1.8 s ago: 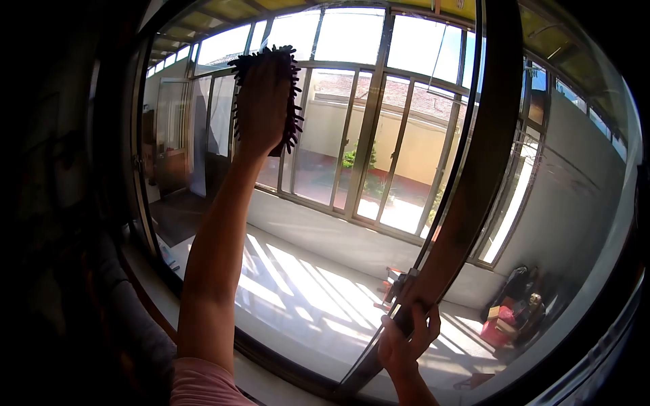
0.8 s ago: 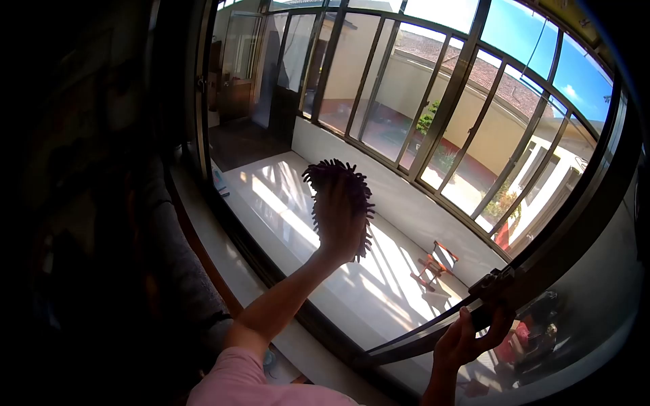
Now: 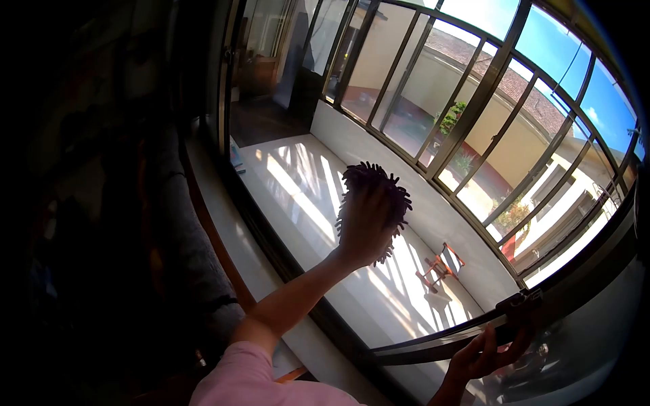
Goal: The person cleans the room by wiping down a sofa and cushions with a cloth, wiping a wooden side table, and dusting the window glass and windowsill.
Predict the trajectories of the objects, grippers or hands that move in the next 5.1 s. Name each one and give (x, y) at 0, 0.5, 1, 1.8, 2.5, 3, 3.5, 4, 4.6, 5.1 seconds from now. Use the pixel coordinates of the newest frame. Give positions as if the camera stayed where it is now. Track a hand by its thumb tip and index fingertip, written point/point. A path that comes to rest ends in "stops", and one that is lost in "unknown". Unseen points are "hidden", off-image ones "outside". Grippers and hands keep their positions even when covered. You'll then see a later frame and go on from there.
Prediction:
purple chenille dusting cloth: (374, 210) (301, 171) (315, 138) (293, 199) (335, 196) (448, 273) (606, 243) (512, 374) (521, 380) hidden
left hand: (391, 208)/(389, 188) (311, 159)/(299, 144) (326, 134)/(316, 114) (298, 190)/(288, 180) (355, 201)/(338, 178) (454, 286)/(468, 275) (604, 259)/(612, 247) (505, 395)/(514, 391) (511, 385)/(518, 382) (471, 352)/(474, 317)
right hand: (491, 336)/(493, 323) (491, 336)/(494, 323) (495, 334)/(499, 320) (497, 333)/(505, 319) (481, 340)/(484, 325) (480, 347)/(485, 338) (473, 383)/(480, 378) outside/(501, 405) (489, 391)/(519, 376) unknown

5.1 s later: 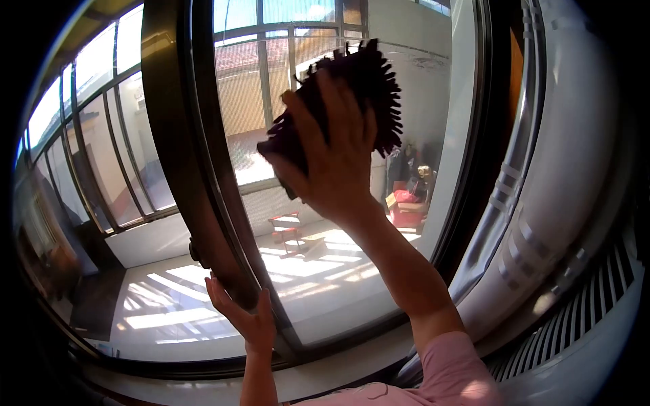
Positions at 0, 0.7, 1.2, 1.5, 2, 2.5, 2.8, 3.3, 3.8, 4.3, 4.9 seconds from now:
purple chenille dusting cloth: (335, 114) (385, 40) (465, 98) (355, 253) (426, 236) (398, 270) (382, 307) (388, 326) (307, 361) (410, 332) (304, 376)
left hand: (259, 292)/(212, 281) (258, 288)/(214, 278) (253, 289)/(216, 278) (256, 290)/(217, 278) (259, 293)/(219, 280) (255, 351)/(228, 342) outside outside outside outside outside
right hand: (277, 161)/(295, 110) (330, 61)/(354, 22) (440, 91)/(459, 73) (324, 270)/(326, 252) (419, 232)/(437, 216) (379, 275)/(388, 264) (386, 296)/(396, 291) (386, 317)/(395, 313) (313, 353)/(320, 347) (401, 338)/(407, 327) (315, 387)/(301, 378)

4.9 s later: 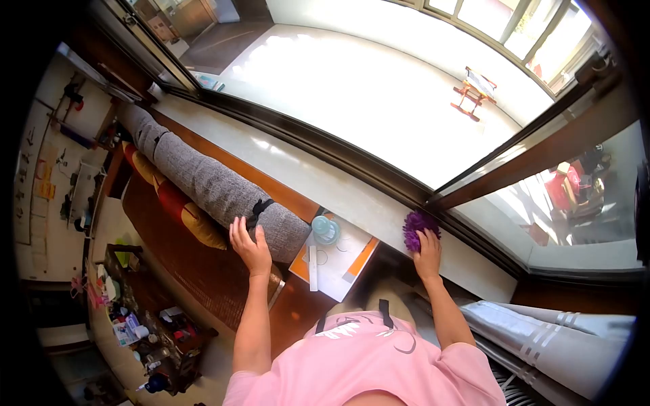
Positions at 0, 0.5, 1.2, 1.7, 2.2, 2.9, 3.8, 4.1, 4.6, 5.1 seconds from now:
purple chenille dusting cloth: (420, 230) (340, 179) (358, 170) (293, 136) (315, 140) (312, 150) (217, 143) (241, 159) (271, 178) (267, 178)
left hand: (259, 227)/(243, 217) (260, 200)/(236, 198) (245, 184)/(222, 184) (247, 185)/(225, 184) (248, 185)/(226, 185) (247, 185)/(226, 185) (248, 188)/(229, 188) (243, 193)/(227, 190) (234, 206)/(222, 203) (240, 196)/(226, 192)
right hand: (417, 250)/(417, 231) (344, 195)/(335, 182) (362, 178)/(358, 163) (308, 143)/(300, 130) (319, 133)/(321, 130) (317, 161)/(311, 151) (223, 154)/(215, 150) (250, 176)/(243, 174) (275, 197)/(269, 191) (278, 196)/(271, 192)

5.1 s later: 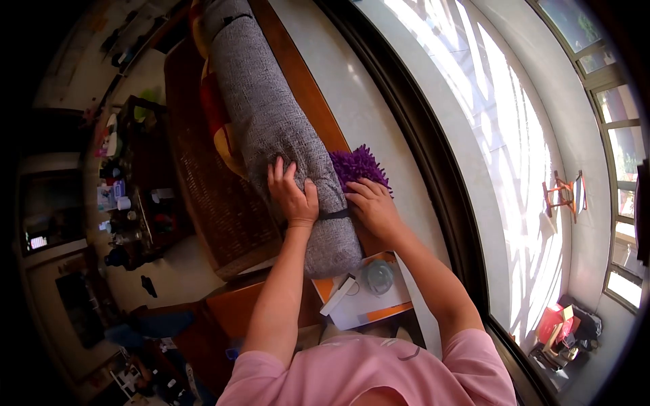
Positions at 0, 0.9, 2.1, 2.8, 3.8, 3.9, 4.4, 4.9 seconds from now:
purple chenille dusting cloth: (357, 173) (439, 263) (454, 293) (329, 332) (255, 303) (231, 308) (281, 304) (255, 282)
left hand: (309, 178)/(293, 162) (270, 323)/(261, 309) (273, 344)/(267, 335) (230, 353)/(228, 347) (199, 334)/(196, 329) (201, 333)/(198, 327) (214, 313)/(217, 310) (226, 274)/(231, 272)
right hand: (357, 206)/(350, 195) (431, 284)/(435, 269) (444, 297)/(451, 289) (335, 330)/(340, 327) (254, 315)/(250, 305) (235, 322)/(230, 314) (276, 306)/(279, 300) (253, 291)/(255, 286)

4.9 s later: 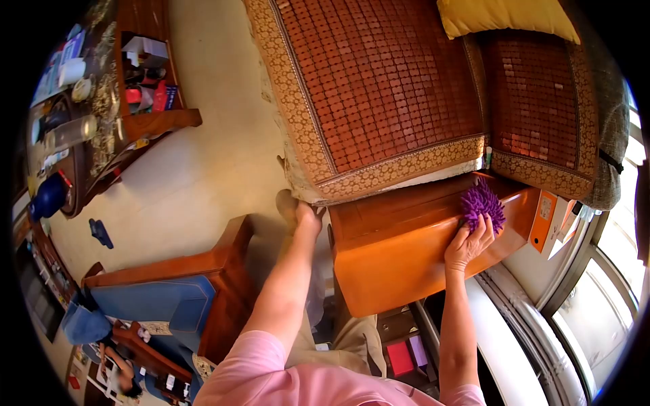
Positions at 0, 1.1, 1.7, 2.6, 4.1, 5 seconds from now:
purple chenille dusting cloth: (482, 207) (392, 257) (494, 214) (462, 239) (628, 139) hidden
left hand: (303, 192)/(306, 189) (266, 241)/(267, 237) (204, 303)/(206, 298) (120, 162)/(126, 158) unknown
right hand: (466, 224)/(480, 213) (383, 281)/(386, 269) (477, 222)/(487, 216) (443, 239)/(458, 237) (626, 131)/(628, 136) unknown

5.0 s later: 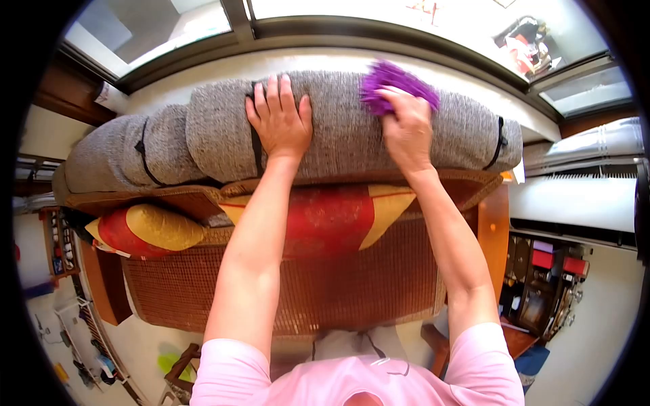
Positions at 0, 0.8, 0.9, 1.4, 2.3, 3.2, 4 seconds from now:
purple chenille dusting cloth: (397, 89) (377, 94) (403, 103) (372, 67) (364, 54) (343, 58) (346, 58)
left hand: (305, 98)/(285, 77) (306, 99)/(287, 78) (304, 100)/(286, 79) (301, 100)/(282, 80) (296, 105)/(278, 87) (305, 68)/(299, 76) (291, 23)/(300, 34)
right hand: (396, 112)/(387, 97) (394, 115)/(377, 109) (427, 126)/(411, 116) (378, 85)/(368, 74) (374, 65)/(362, 61) (338, 68)/(325, 66) (356, 73)/(344, 68)

